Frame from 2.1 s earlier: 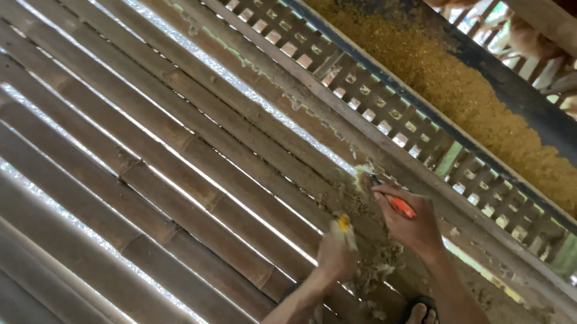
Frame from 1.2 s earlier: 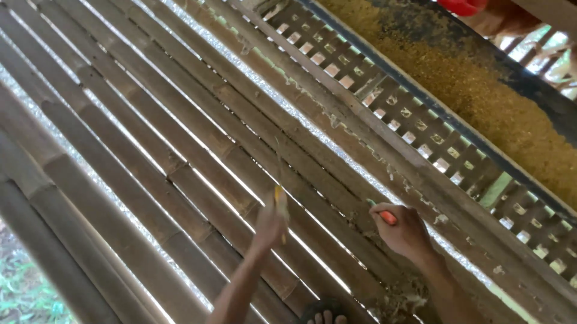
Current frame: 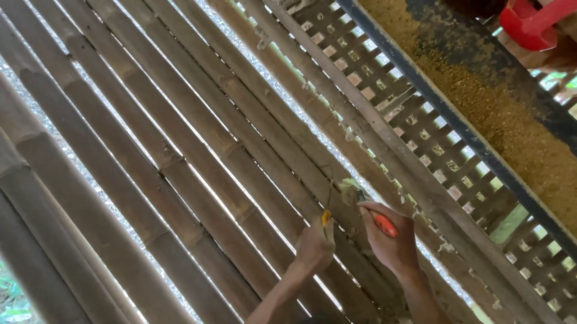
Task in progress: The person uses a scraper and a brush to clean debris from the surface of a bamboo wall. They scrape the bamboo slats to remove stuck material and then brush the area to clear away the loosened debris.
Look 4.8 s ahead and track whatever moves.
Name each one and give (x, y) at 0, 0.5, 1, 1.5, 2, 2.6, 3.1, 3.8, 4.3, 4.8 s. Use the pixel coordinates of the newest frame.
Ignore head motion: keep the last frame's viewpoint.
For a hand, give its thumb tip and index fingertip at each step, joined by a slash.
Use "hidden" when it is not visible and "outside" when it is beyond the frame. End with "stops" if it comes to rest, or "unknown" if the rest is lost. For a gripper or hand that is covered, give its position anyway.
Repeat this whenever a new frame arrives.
yellow-handled metal scraper: (326, 215) (324, 217) (269, 222) (327, 252) (336, 269) (320, 246) (290, 152) (303, 112) (306, 117) (328, 158)
orange-handled paintbrush: (368, 207) (371, 216) (328, 201) (371, 218) (375, 219) (311, 176) (376, 250) (372, 253) (375, 223) (359, 182)
left hand: (329, 212)/(329, 224) (328, 218)/(332, 232) (275, 222)/(284, 235) (330, 252)/(332, 264) (337, 266)/(345, 272) (321, 248)/(331, 265) (296, 155)/(303, 176) (308, 112)/(308, 126) (310, 117)/(310, 131) (332, 165)/(327, 174)
right hand: (363, 213)/(360, 205) (363, 219)/(359, 210) (322, 203)/(317, 204) (367, 223)/(362, 216) (372, 223)/(368, 215) (307, 181)/(301, 179) (368, 255)/(364, 251) (367, 257)/(360, 252) (370, 232)/(366, 225) (352, 192)/(348, 185)

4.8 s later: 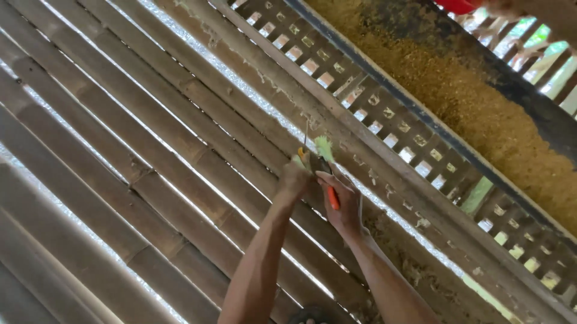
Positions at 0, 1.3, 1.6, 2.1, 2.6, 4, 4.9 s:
yellow-handled metal scraper: (301, 152) (324, 168) (321, 160) (345, 189) (384, 215) (313, 160) (362, 223)
orange-handled paintbrush: (328, 175) (358, 211) (360, 201) (398, 244) (414, 259) (422, 275) (425, 284)
left hand: (306, 160)/(302, 168) (328, 169)/(320, 179) (327, 172)/(316, 172) (352, 194)/(346, 202) (391, 221)/(381, 227) (321, 169)/(311, 171) (368, 245)/(356, 225)
right hand: (322, 185)/(317, 179) (350, 226)/(345, 219) (350, 222)/(347, 216) (389, 261)/(380, 253) (408, 279)/(402, 274) (422, 291)/(411, 289) (425, 299)/(411, 293)

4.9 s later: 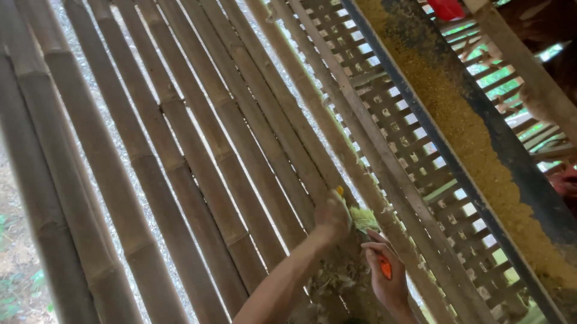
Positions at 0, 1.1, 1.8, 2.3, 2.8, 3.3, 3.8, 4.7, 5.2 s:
yellow-handled metal scraper: (339, 192) (301, 141) (267, 164) (298, 165) (297, 178) (274, 179) (281, 222) (304, 206) (331, 225)
orange-handled paintbrush: (374, 242) (369, 234) (301, 103) (325, 142) (343, 200) (331, 171) (287, 153) (360, 230) (370, 237)
left hand: (337, 210)/(333, 194) (306, 144)/(304, 150) (272, 168)/(283, 178) (302, 165)/(301, 178) (300, 178)/(302, 190) (279, 182)/(287, 187) (283, 224)/(294, 229) (311, 211)/(312, 217) (337, 232)/(338, 243)
right hand: (370, 253)/(360, 248) (362, 243)/(355, 238) (298, 104)/(294, 104) (318, 144)/(313, 145) (335, 199)/(331, 205) (325, 170)/(325, 184) (285, 156)/(279, 158) (353, 231)/(346, 234) (362, 243)/(357, 241)

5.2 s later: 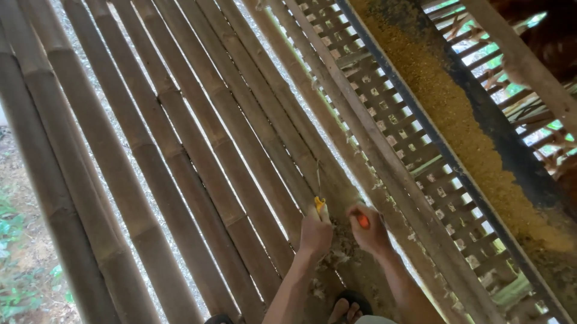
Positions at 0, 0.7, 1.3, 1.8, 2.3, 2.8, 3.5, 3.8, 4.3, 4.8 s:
yellow-handled metal scraper: (319, 202) (330, 227) (337, 228) (338, 215) (361, 230) (360, 277) (352, 249) (364, 271) (374, 273) (372, 274)
orange-handled paintbrush: (359, 212) (332, 180) (350, 210) (380, 244) (415, 286) (377, 233) (403, 265) (403, 294) (404, 310) (386, 281)
left hand: (325, 209)/(327, 220) (333, 230)/(336, 238) (338, 234)/(335, 236) (338, 231)/(331, 223) (369, 247)/(356, 239) (365, 283)/(365, 283) (357, 256)/(355, 260) (367, 275)/(363, 273) (380, 294)/(366, 280) (374, 292)/(359, 276)
right hand: (351, 219)/(346, 218) (327, 183)/(321, 181) (346, 225)/(340, 215) (377, 257)/(369, 248) (411, 300)/(404, 288) (373, 245)/(369, 238) (401, 281)/(393, 273) (399, 304)/(392, 297) (400, 319)/(392, 312) (384, 294)/(378, 286)

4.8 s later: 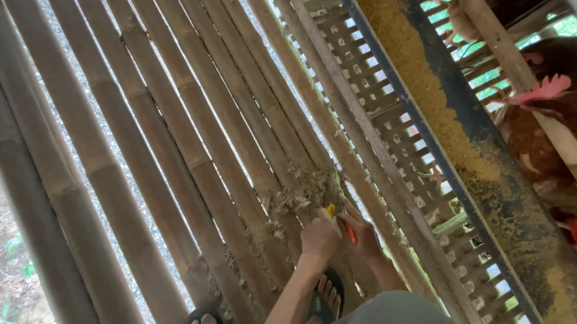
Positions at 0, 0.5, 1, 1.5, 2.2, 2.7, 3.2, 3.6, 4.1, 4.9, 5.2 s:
yellow-handled metal scraper: (331, 210) (335, 214) (286, 200) (306, 206) (310, 210) (328, 207) (330, 203) (329, 199) (330, 196) (328, 210) (312, 204)
orange-handled paintbrush: (343, 214) (353, 208) (317, 236) (342, 209) (353, 209) (348, 193) (358, 213) (354, 196) (356, 196) (367, 220) (336, 212)
left hand: (332, 224)/(319, 213) (340, 221)/(330, 227) (290, 208)/(287, 211) (313, 215)/(305, 219) (317, 217)/(309, 222) (330, 212)/(323, 215) (331, 207)/(326, 210) (334, 209)/(326, 210) (334, 205)/(330, 211) (330, 216)/(330, 227) (316, 215)/(312, 219)
right hand: (341, 227)/(335, 219) (343, 223)/(341, 216) (325, 250)/(317, 251) (345, 230)/(334, 228) (352, 224)/(344, 221) (351, 206)/(341, 202) (359, 225)/(352, 227) (354, 213)/(349, 213) (353, 214)/(347, 211) (363, 233)/(357, 233) (337, 229)/(331, 230)

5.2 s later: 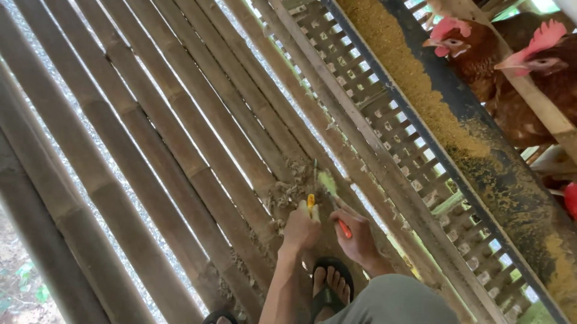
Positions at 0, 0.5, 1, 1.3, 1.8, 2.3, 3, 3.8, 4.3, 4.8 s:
yellow-handled metal scraper: (311, 201) (285, 201) (282, 193) (276, 193) (269, 194) (258, 188) (261, 221) (231, 240) (229, 246) (232, 258)
orange-handled paintbrush: (335, 206) (320, 191) (312, 185) (297, 198) (299, 186) (293, 198) (304, 205) (271, 210) (286, 233) (268, 226)
left hand: (316, 211)/(313, 215) (294, 210)/(287, 219) (290, 201)/(282, 210) (287, 200)/(281, 210) (278, 198)/(274, 207) (264, 195)/(263, 201) (269, 230)/(265, 240) (242, 244)/(243, 253) (239, 253)/(241, 254) (237, 273)/(241, 269)
right hand: (338, 222)/(332, 224) (317, 209)/(314, 208) (313, 202)/(312, 201) (302, 215)/(302, 215) (299, 198)/(294, 197) (297, 208)/(293, 208) (307, 212)/(302, 213) (273, 216)/(266, 217) (284, 236)/(282, 239) (267, 223)/(266, 228)

